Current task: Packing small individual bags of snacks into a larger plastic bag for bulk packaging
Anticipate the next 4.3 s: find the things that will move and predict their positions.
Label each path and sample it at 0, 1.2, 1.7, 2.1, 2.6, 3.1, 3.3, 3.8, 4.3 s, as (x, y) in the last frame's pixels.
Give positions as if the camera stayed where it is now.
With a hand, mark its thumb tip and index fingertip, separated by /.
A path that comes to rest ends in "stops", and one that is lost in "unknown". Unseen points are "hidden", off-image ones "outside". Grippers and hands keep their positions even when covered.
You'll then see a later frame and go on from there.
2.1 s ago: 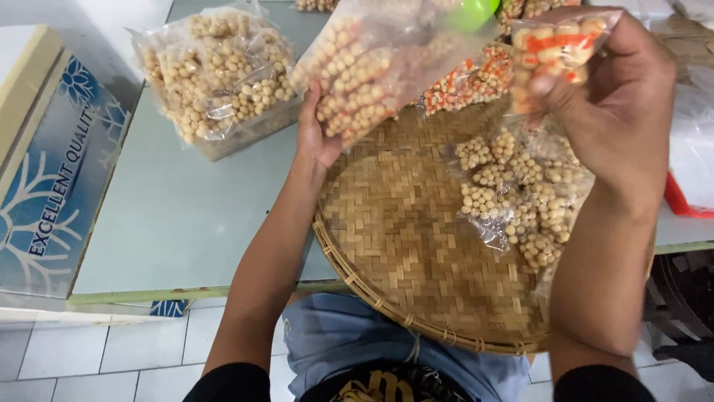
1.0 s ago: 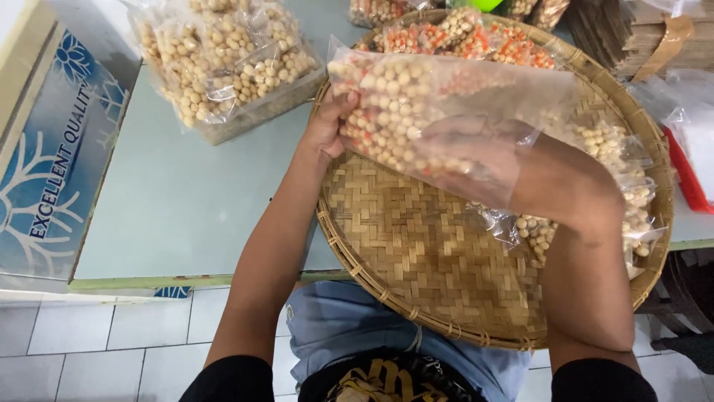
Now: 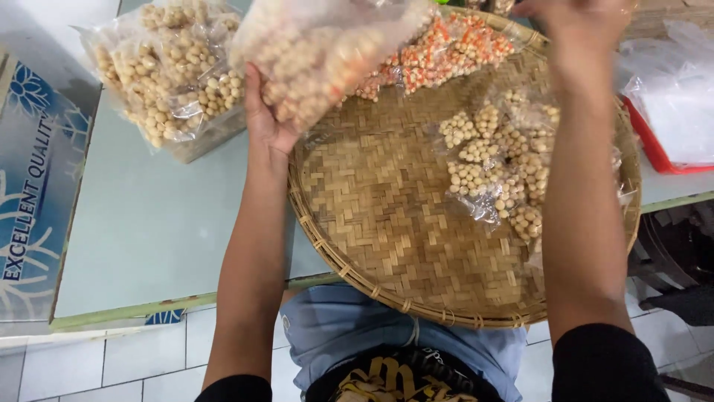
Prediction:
large clear plastic bag: (318, 50) (332, 56) (365, 64) (377, 63) (377, 59) (373, 58) (374, 60) (364, 76) (376, 91)
small orange-printed snack packet: (355, 54) (370, 50) (394, 78) (406, 87) (399, 86) (396, 86) (400, 85) (382, 123) (388, 140)
small orange-printed snack packet: hidden (425, 146) (417, 174) (408, 173) (396, 172) (394, 174) (386, 180) (418, 153) (612, 53)
left hand: (253, 71)/(285, 44) (258, 66)/(286, 51) (279, 72)/(307, 60) (291, 73)/(319, 64) (288, 76)/(317, 64) (286, 75)/(315, 64) (288, 75)/(315, 64) (279, 69)/(310, 66) (286, 90)/(319, 74)
right hand: (517, 7)/outside (435, 129)/(425, 133) (422, 171)/(412, 167) (415, 175)/(410, 166) (403, 194)/(396, 164) (405, 190)/(392, 163) (390, 199)/(380, 173) (417, 167)/(416, 144) (605, 67)/(622, 44)

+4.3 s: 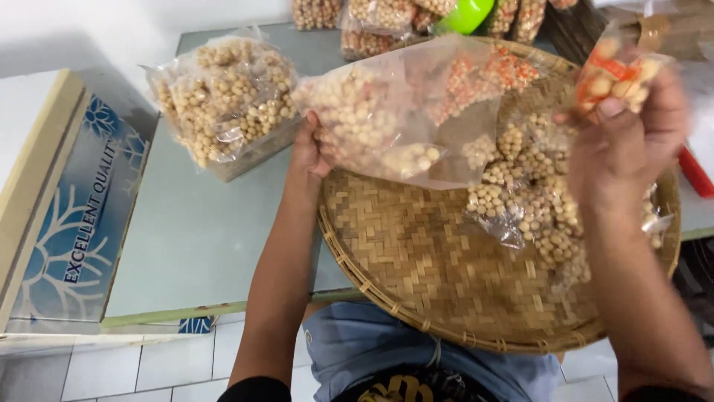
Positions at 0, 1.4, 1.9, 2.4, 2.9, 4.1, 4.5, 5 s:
large clear plastic bag: (396, 115) (379, 113) (359, 109) (350, 71) (358, 62) (369, 102) (367, 96) (384, 94)
small orange-printed snack packet: (616, 78) (390, 127) (356, 129) (363, 76) (365, 75) (380, 110) (377, 107) (399, 106)
small orange-printed snack packet: hidden hidden hidden (449, 143) (472, 125) (490, 120) (483, 115) (516, 106)
left hand: (314, 115)/(344, 100) (304, 118)/(326, 105) (292, 106)/(326, 98) (287, 78)/(321, 74) (304, 79)/(334, 76) (299, 104)/(327, 101) (298, 104)/(325, 98) (314, 111)/(335, 105)
right hand: (609, 91)/(626, 69) (522, 27)/(517, 24) (448, 125)/(434, 93) (454, 150)/(458, 134) (470, 126)/(478, 89) (483, 124)/(483, 130) (479, 113)/(496, 78) (509, 108)/(507, 98)

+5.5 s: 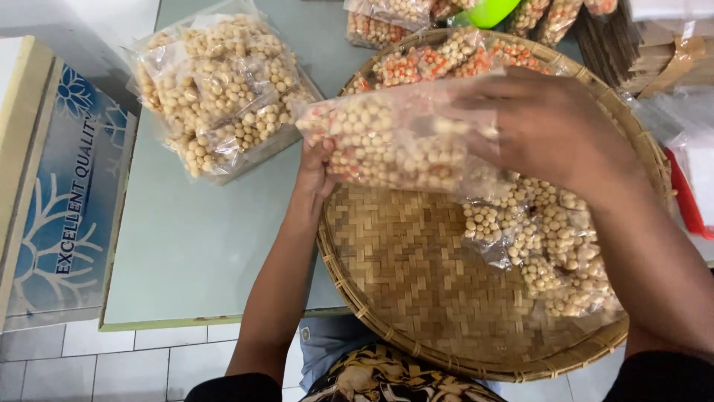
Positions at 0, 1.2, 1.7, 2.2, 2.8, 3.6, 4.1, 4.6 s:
large clear plastic bag: (402, 136) (382, 127) (390, 128) (362, 109) (351, 92) (362, 96) (362, 98) (369, 106)
small orange-printed snack packet: (448, 128) (406, 130) (402, 140) (389, 103) (369, 82) (378, 92) (384, 95) (391, 107)
small orange-printed snack packet: hidden hidden hidden hidden (486, 70) (498, 66) (502, 75) (522, 76)
left hand: (332, 144)/(339, 112) (321, 136)/(315, 102) (321, 136)/(317, 101) (293, 129)/(296, 96) (281, 125)/(295, 103) (288, 124)/(304, 104) (292, 123)/(309, 100) (299, 127)/(303, 97)
right hand: (465, 135)/(448, 110) (410, 151)/(397, 100) (423, 173)/(381, 115) (485, 94)/(486, 76) (473, 75)/(491, 73) (509, 61)/(544, 28) (501, 86)/(519, 47) (511, 85)/(529, 60)

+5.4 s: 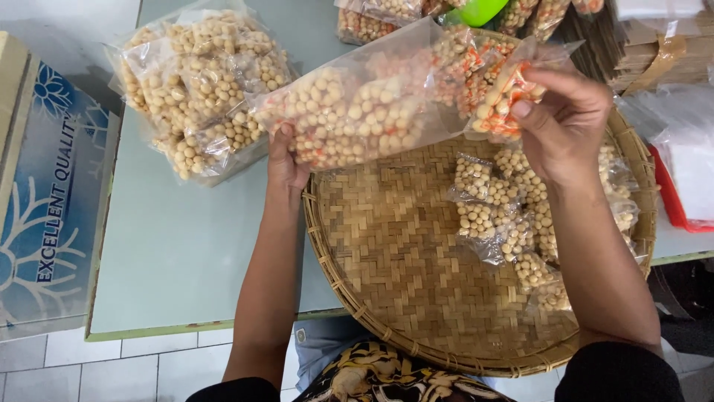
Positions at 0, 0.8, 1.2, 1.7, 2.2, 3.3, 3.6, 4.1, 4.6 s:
large clear plastic bag: (357, 106) (359, 106) (358, 105) (357, 106) (357, 106) (368, 109) stops
small orange-printed snack packet: (508, 98) (515, 96) (509, 103) (509, 91) (501, 102) (494, 94) (478, 83) (504, 79) (503, 80)
right hand: (516, 106)/(532, 77) (520, 107)/(537, 70) (501, 114)/(526, 57) (507, 96)/(544, 38) (495, 107)/(518, 66) (481, 108)/(482, 56) (469, 104)/(475, 38) (490, 87)/(516, 36) (478, 90)/(506, 53)

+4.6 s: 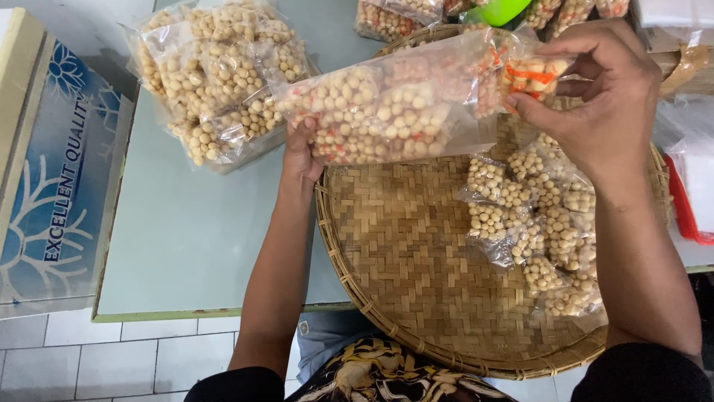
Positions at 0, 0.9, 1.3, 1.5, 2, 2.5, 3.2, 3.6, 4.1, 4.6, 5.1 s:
large clear plastic bag: (388, 106) (387, 122) (392, 126) (392, 126) (392, 130) (397, 133) (354, 97) (362, 98) (362, 105) (360, 112) (392, 134)
small orange-printed snack packet: (533, 78) (418, 113) (421, 120) (411, 124) (411, 132) (415, 120) (366, 72) (375, 77) hidden hidden hidden
small orange-printed snack packet: hidden hidden hidden hidden hidden hidden (495, 96) (490, 95) (549, 132) (549, 156) (556, 164)
left hand: (313, 121)/(313, 88) (319, 128)/(322, 93) (319, 128)/(314, 93) (319, 129)/(315, 92) (318, 130)/(311, 93) (320, 132)/(313, 91) (277, 118)/(292, 87) (277, 118)/(297, 89) (283, 113)/(311, 92) (285, 117)/(308, 96) (313, 131)/(323, 95)
right hand: (506, 87)/(540, 51) (441, 119)/(433, 79) (430, 128)/(416, 87) (420, 156)/(397, 96) (416, 164)/(395, 120) (410, 145)/(405, 102) (503, 74)/(505, 60) (482, 99)/(495, 95) (554, 141)/(599, 110) (540, 174)/(559, 154) (535, 158)/(561, 137)

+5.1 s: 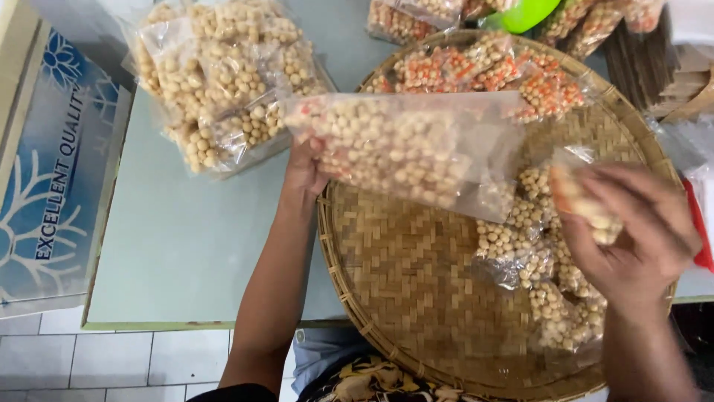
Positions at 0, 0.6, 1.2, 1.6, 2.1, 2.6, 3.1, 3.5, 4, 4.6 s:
large clear plastic bag: (402, 147) (414, 163) (416, 165) (414, 159) (412, 107) (469, 121) (439, 146) (441, 119) (427, 121) (441, 121)
small orange-printed snack packet: (582, 201) (460, 148) (426, 137) (422, 132) hidden hidden hidden hidden hidden hidden
left hand: (318, 144)/(330, 102) (327, 150)/(335, 103) (334, 151)/(339, 106) (324, 149)/(337, 103) (323, 127)/(333, 99) (398, 160)/(377, 118) (442, 183)/(420, 106) (444, 123)/(433, 94) (423, 104)/(418, 91) (439, 108)/(437, 103)
right hand: (557, 190)/(589, 172) (463, 163)/(485, 140) (460, 157)/(468, 143) (475, 154)/(463, 145) (492, 136)/(497, 104) (472, 123)/(515, 82) (435, 160)/(459, 109) (444, 120)/(457, 84) (451, 91)/(454, 89) (451, 126)/(457, 103)

